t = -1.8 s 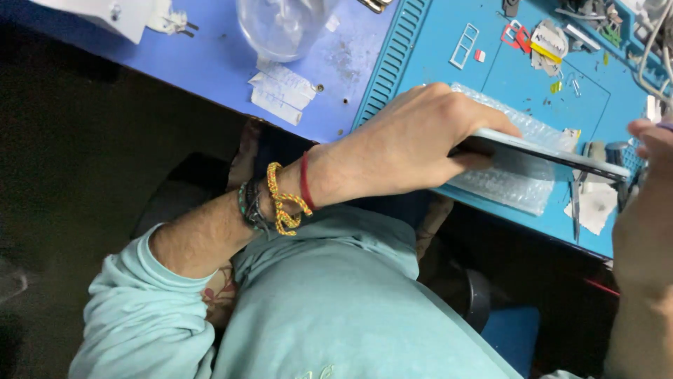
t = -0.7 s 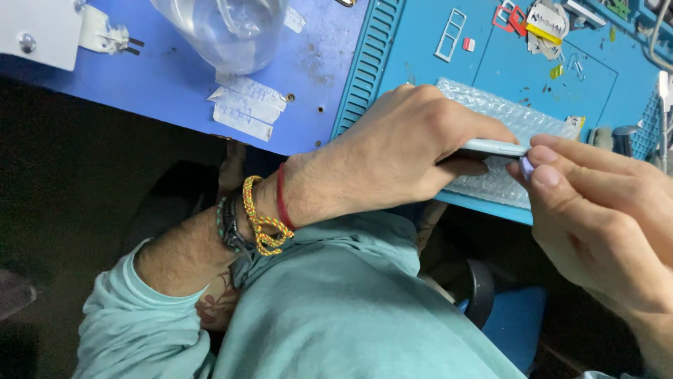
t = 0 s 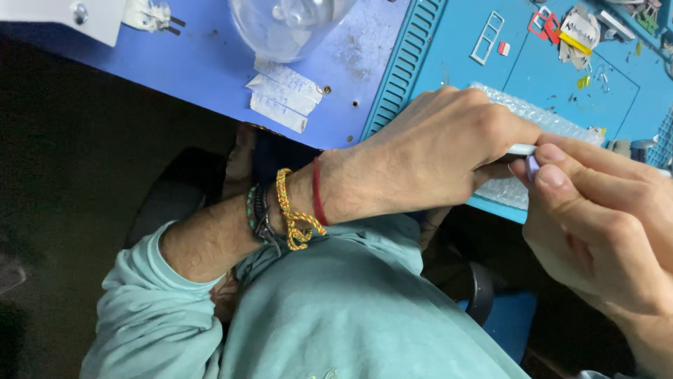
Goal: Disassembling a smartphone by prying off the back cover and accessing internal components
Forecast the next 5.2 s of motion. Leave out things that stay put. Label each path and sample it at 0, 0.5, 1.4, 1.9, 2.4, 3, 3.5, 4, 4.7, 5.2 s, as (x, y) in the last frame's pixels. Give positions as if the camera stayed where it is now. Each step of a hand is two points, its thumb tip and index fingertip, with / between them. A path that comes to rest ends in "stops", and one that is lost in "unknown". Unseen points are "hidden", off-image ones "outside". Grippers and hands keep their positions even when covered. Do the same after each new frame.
smartphone body: (515, 157) (514, 156) (509, 143) (578, 177) (576, 176) outside outside outside outside outside
light blue phone back cover: (520, 148) (519, 148) (514, 137) (580, 169) (580, 168) outside outside outside outside outside
purple plastic pry pick: (532, 166) (534, 168) (520, 156) (654, 194) (616, 190) outside outside outside outside outside
left hand: (511, 159)/(492, 159) (514, 168)/(490, 163) (511, 167)/(498, 159) (523, 178)/(555, 159) (544, 181)/(571, 163) outside outside outside outside outside
right hand: (533, 162)/(549, 182) (535, 155)/(566, 183) (525, 145)/(540, 169) (643, 182)/outside (615, 196)/(629, 195) outside outside outside outside outside

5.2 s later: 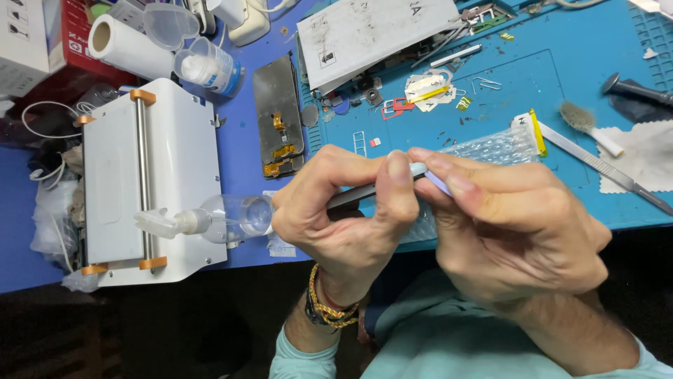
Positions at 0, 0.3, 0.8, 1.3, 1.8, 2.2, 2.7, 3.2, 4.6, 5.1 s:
smartphone body: (363, 196) (360, 197) (358, 203) (353, 206) (352, 222) (371, 201) (350, 213) (300, 276) (408, 186) (392, 179)
light blue phone back cover: (415, 169) (416, 172) (358, 194) (385, 190) (361, 209) (368, 192) (347, 204) (300, 275) (407, 185) (392, 178)
purple plastic pry pick: (439, 183) (439, 186) (452, 181) (459, 182) (427, 197) (402, 206) (588, 93) hidden hidden hidden
left hand: (397, 156)/(386, 183) (390, 153)/(381, 187) (378, 159)/(379, 190) (359, 160)/(364, 204) (340, 196)/(365, 213) (410, 234)/(368, 195) (373, 226)/(350, 207) (273, 293)/(304, 284) (396, 230)/(342, 163) (398, 228)/(339, 153)
right hand: (427, 183)/(458, 192) (428, 171)/(460, 192) (442, 171)/(483, 194) (450, 160)/(484, 191) (436, 186)/(448, 201) (415, 204)/(405, 206) (547, 94)/(565, 94) (484, 162)/(504, 142) (451, 219)/(424, 136) unknown

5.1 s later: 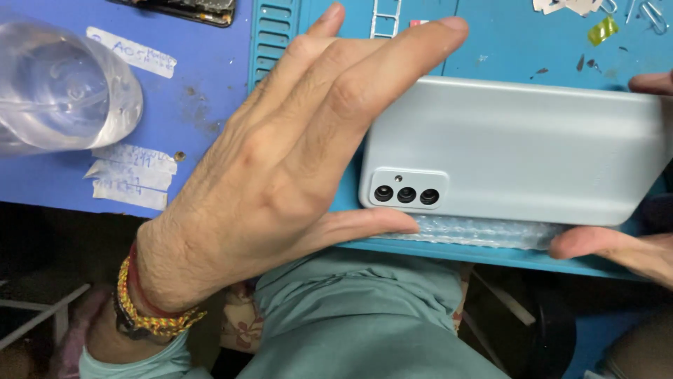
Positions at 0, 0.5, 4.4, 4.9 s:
smartphone body: (510, 153) (523, 159) (547, 124) (553, 130)
light blue phone back cover: (510, 151) (524, 157) (579, 257) (583, 261)
left hand: (432, 232)/(416, 30) (445, 223)/(415, 57) (445, 204)/(420, 225) (434, 222)/(417, 220)

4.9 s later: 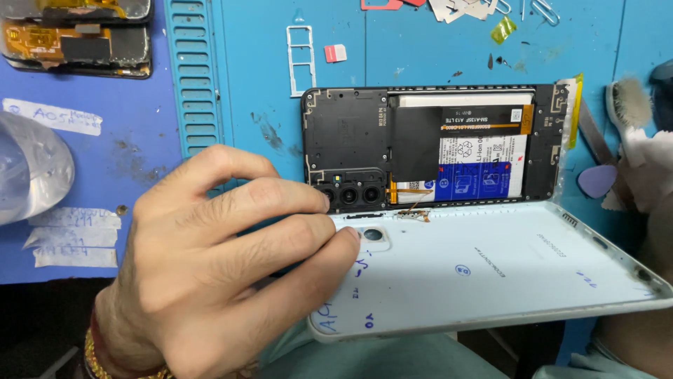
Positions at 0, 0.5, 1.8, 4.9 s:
smartphone body: (433, 147) (418, 168) (448, 186) (447, 160)
light blue phone back cover: (478, 268) (471, 294) (493, 311) (481, 292)
razor blade with yellow tape: (571, 109) (571, 109) (572, 114) outside
left hand: (337, 254)/(334, 250) (310, 265)/(313, 270) (341, 278)/(334, 275) (344, 265)/(343, 256)

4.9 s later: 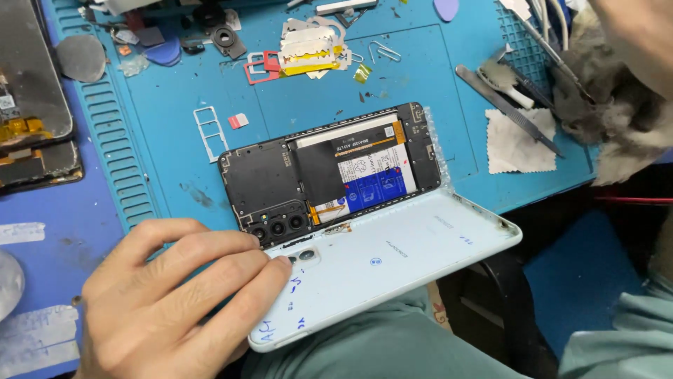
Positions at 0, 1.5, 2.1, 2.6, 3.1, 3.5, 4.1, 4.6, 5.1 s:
smartphone body: (331, 176) (258, 195) (256, 203) (252, 205) (248, 210) (253, 203) (253, 207) (254, 208) (249, 210)
light blue phone back cover: (384, 265) (305, 281) (304, 286) (296, 288) (292, 294) (300, 291) (302, 294) (301, 292) (296, 296)
metal scalpel: (547, 51) hidden (459, 123) (391, 150) (394, 164) (411, 179) (384, 157) (364, 141) (360, 164)
left hand: (271, 275)/(276, 271) (220, 260)/(220, 303) (217, 254)/(233, 273) (230, 259)/(223, 284) (236, 260)/(218, 294) (238, 261)/(214, 299) (236, 262)/(219, 301) (236, 262)/(216, 301) (237, 262)/(214, 304)

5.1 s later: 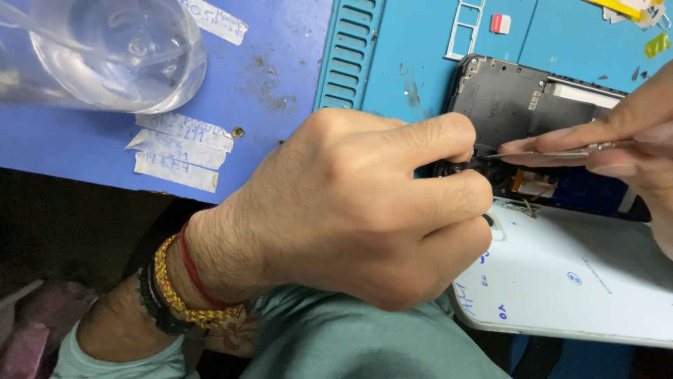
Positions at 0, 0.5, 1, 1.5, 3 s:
smartphone body: (557, 140) (551, 143) (561, 155) (565, 142) (591, 139)
light blue phone back cover: (573, 272) (572, 278) (572, 278) (577, 272) (588, 272)
metal scalpel: (584, 152) (547, 161) (533, 80) (608, 170) (609, 126)
left hand: (462, 190)/(418, 222) (457, 194)/(417, 226) (456, 196)/(418, 225) (456, 191)/(424, 219) (479, 218)/(489, 199)
right hand: (589, 129)/(520, 136) (571, 119)/(546, 104) (529, 77)/(532, 83) (629, 147)/(572, 138) (628, 129)/(577, 124)

